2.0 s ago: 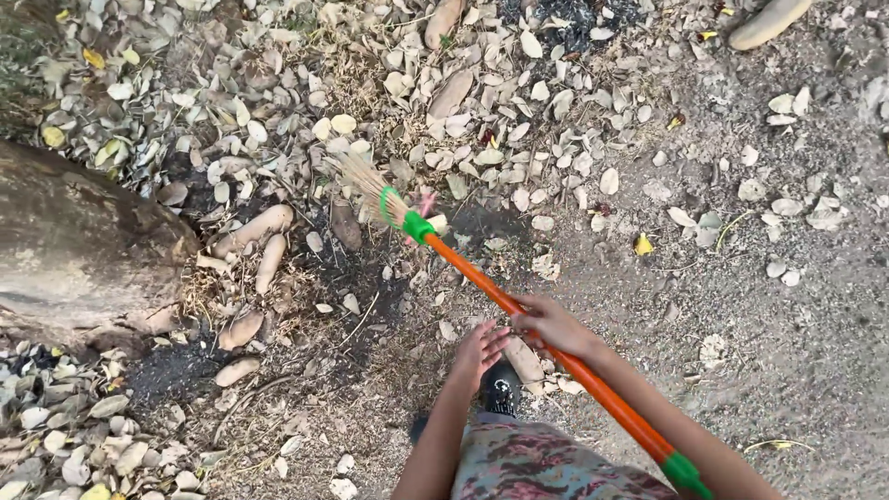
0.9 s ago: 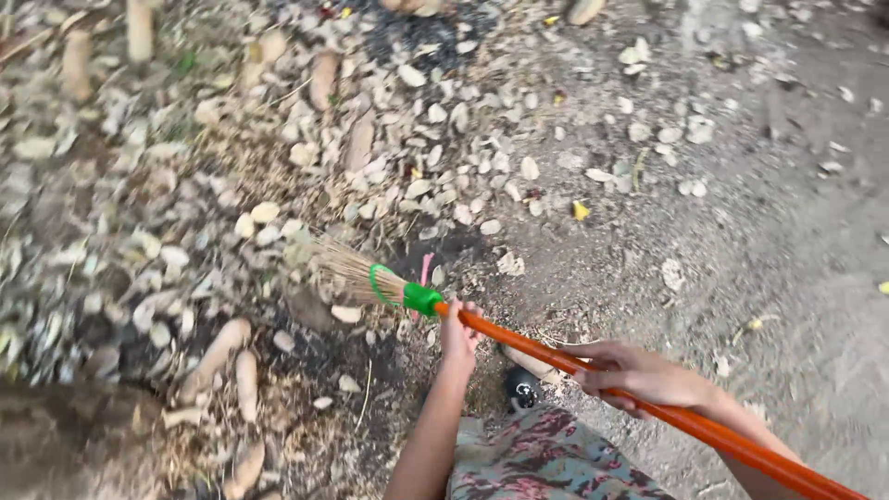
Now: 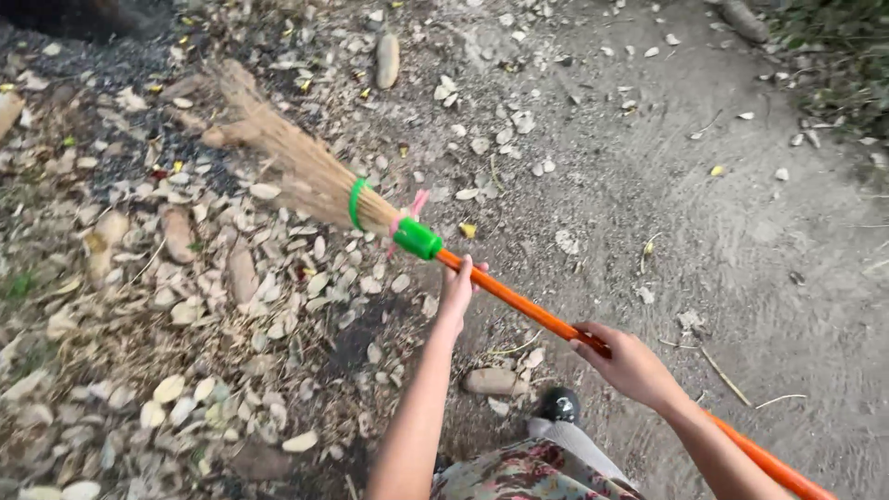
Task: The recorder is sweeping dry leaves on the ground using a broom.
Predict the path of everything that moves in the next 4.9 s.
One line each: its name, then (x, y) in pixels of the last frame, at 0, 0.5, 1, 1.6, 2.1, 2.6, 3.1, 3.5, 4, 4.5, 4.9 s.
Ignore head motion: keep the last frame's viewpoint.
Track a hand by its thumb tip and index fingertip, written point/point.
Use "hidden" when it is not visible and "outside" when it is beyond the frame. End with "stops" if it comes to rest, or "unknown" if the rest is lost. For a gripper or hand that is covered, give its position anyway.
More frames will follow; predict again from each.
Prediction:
straw broom with orange handle: (483, 281) (650, 268) (712, 245) (696, 64) (604, 126) (650, 30) (614, 72) (632, 29) (599, 95) (648, 46) (639, 113)
left hand: (468, 255)/(475, 261) (609, 262)/(620, 276) (618, 238)/(626, 246) (551, 174)/(559, 178) (528, 200)/(533, 203) (572, 153)/(575, 156) (598, 122)/(600, 123) (598, 111)/(601, 109) (592, 141)/(593, 138) (601, 121)/(602, 122) (615, 133)/(616, 132)
right hand: (571, 343)/(572, 325) (738, 342)/(729, 342) (787, 314)/(783, 309) (728, 79)/(727, 80) (638, 127)/(630, 127) (691, 23)/(683, 28) (653, 60)/(641, 67) (673, 24)/(662, 28) (628, 82)/(620, 91) (687, 43)/(679, 46) (693, 99)/(680, 108)

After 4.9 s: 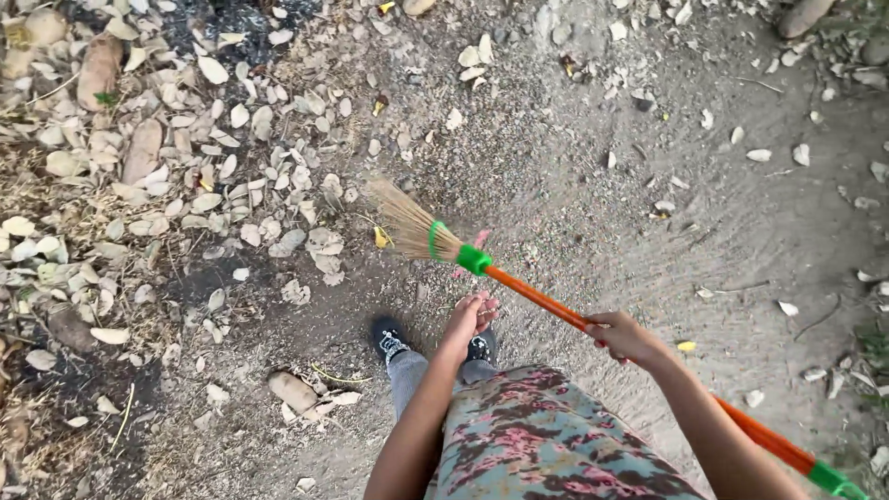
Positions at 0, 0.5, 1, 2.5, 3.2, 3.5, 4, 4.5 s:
straw broom with orange handle: (528, 292) (627, 290) (499, 323) outside outside outside outside (353, 437)
left hand: (478, 297)/(490, 293) (495, 309)/(506, 306) (452, 326)/(464, 323) outside outside outside outside (391, 439)/(402, 449)
right hand: (589, 329)/(579, 322) (657, 327)/(660, 325) (567, 377)/(560, 364) outside outside outside outside outside

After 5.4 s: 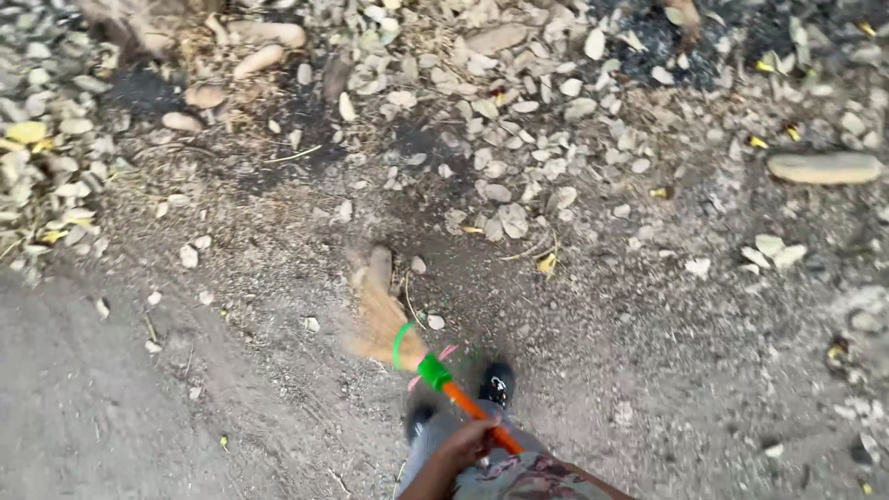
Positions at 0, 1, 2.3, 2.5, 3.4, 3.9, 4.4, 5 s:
straw broom with orange handle: (461, 399) (460, 477) (700, 281) (708, 290) (748, 263) (780, 215) (654, 203) (651, 167)
left hand: (509, 421)/(509, 430) (453, 456)/(478, 463) (597, 383)/(608, 386) (604, 381)/(613, 382) (621, 338)/(633, 339) (661, 255)/(671, 264) (615, 225)/(623, 244) (608, 203)/(616, 217)

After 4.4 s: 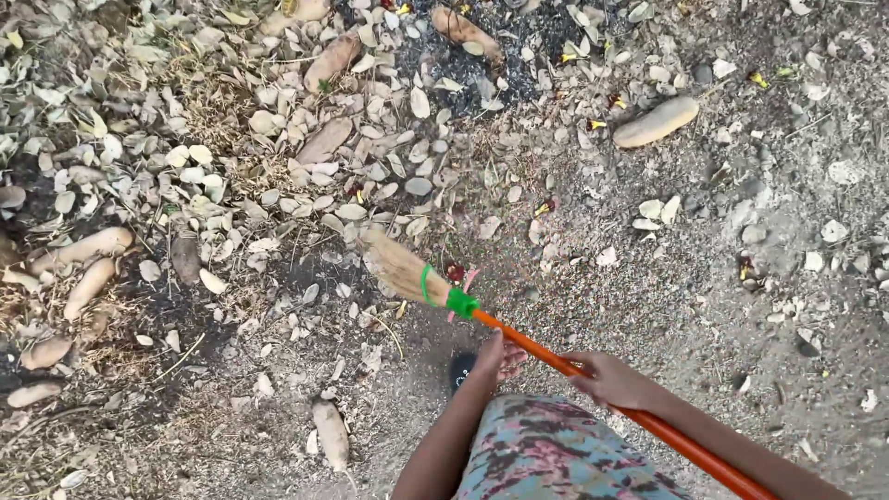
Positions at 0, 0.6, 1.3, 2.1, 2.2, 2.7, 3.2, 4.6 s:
straw broom with orange handle: (517, 337) (495, 315) (642, 251) (570, 293) (568, 282) (787, 436) (771, 412) outside
left hand: (501, 329)/(518, 339) (484, 314)/(499, 320) (657, 299)/(673, 318) (522, 316)/(531, 319) (530, 316)/(539, 321) (639, 357)/(645, 368) (677, 355)/(679, 361) (789, 362)/(794, 369)
right hand: (575, 375)/(566, 354) (559, 357)/(549, 334) (659, 355)/(671, 329) (565, 325)/(565, 325) (570, 327)/(570, 317) (763, 490)/(768, 481) (751, 428)/(746, 436) outside

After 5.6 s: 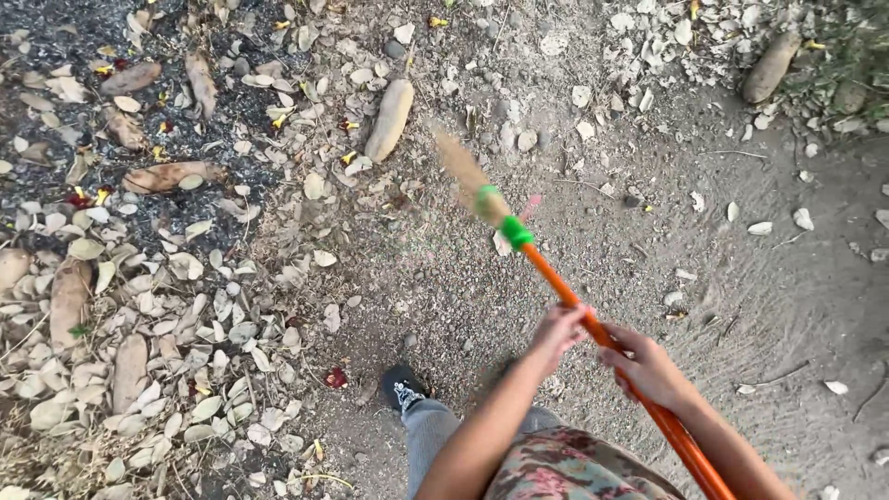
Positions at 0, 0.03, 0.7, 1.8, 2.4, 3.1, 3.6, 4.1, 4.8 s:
straw broom with orange handle: (551, 276) (562, 280) (359, 299) (326, 283) (253, 253) (278, 259) (289, 271) (335, 213) (291, 117)
left hand: (581, 305)/(583, 307) (594, 313)/(594, 313) (403, 314)/(405, 315) (365, 302)/(374, 304) (305, 263)/(309, 263) (281, 306)/(311, 302) (271, 314)/(295, 306) (297, 282)/(321, 278) (303, 155)/(335, 157)
right hand: (595, 353)/(589, 324) (596, 357)/(594, 329) (388, 353)/(388, 348) (350, 338)/(353, 320) (288, 298)/(288, 287) (304, 289)/(306, 287) (300, 295)/(304, 295) (368, 240)/(368, 240) (335, 125)/(332, 129)

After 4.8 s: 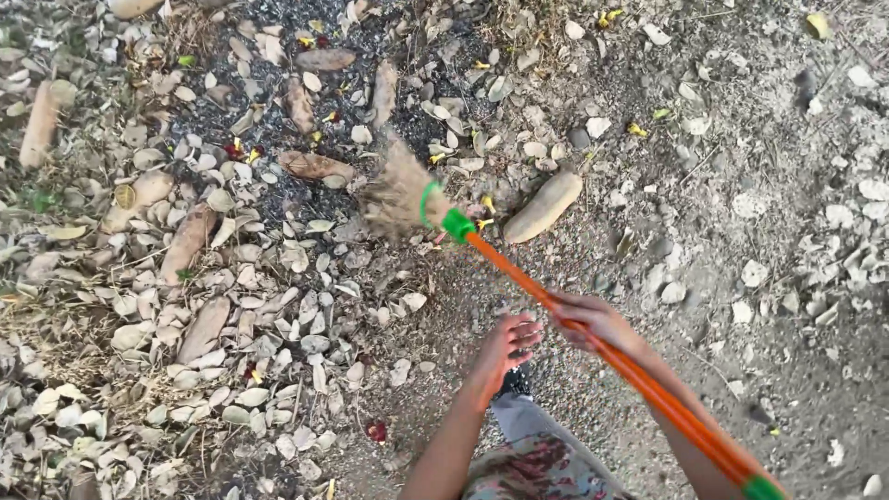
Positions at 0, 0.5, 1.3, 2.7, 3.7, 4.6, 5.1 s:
straw broom with orange handle: (511, 271) (497, 242) (593, 224) (564, 235) (523, 275) (401, 264) (464, 283)
left hand: (505, 314)/(530, 321) (547, 264)/(525, 278) (543, 270)/(555, 271) (628, 302)/(634, 328) (500, 309)/(515, 320) (396, 301)/(409, 303) (390, 297)/(405, 299)
right hand: (558, 312)/(546, 300) (504, 274)/(508, 275) (602, 251)/(605, 251) (580, 276)/(576, 272) (531, 306)/(531, 302) (411, 298)/(412, 298) (466, 326)/(469, 323)

